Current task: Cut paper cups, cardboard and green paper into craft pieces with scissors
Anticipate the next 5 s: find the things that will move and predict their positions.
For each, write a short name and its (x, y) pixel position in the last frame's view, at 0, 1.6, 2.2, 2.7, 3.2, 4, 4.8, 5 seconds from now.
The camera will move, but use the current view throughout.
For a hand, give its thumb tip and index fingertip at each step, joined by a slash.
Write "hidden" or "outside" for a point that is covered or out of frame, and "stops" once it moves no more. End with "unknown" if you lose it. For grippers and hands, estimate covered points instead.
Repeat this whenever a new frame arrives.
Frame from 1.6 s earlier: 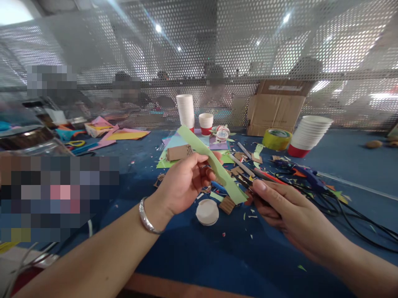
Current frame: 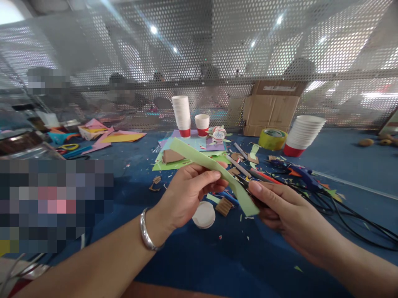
light green paper strip: (218, 169) (228, 174) (229, 175) (230, 175) (231, 180) (221, 171) (229, 179) (230, 180)
left hand: (224, 173)/(228, 169) (228, 173)/(224, 165) (235, 176)/(225, 166) (239, 179)/(228, 172) (239, 183)/(237, 180) (217, 168)/(223, 168) (242, 185)/(244, 182) (240, 186)/(241, 184)

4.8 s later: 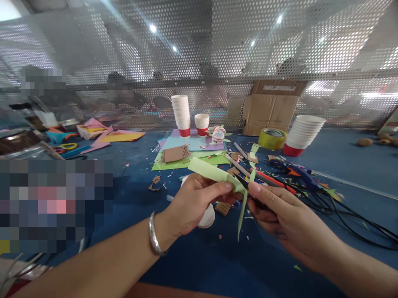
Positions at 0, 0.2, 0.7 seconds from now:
light green paper strip: (229, 179) (230, 180) (241, 190)
right hand: (247, 184)/(252, 210) (249, 182)/(253, 211) (246, 185)/(243, 206)

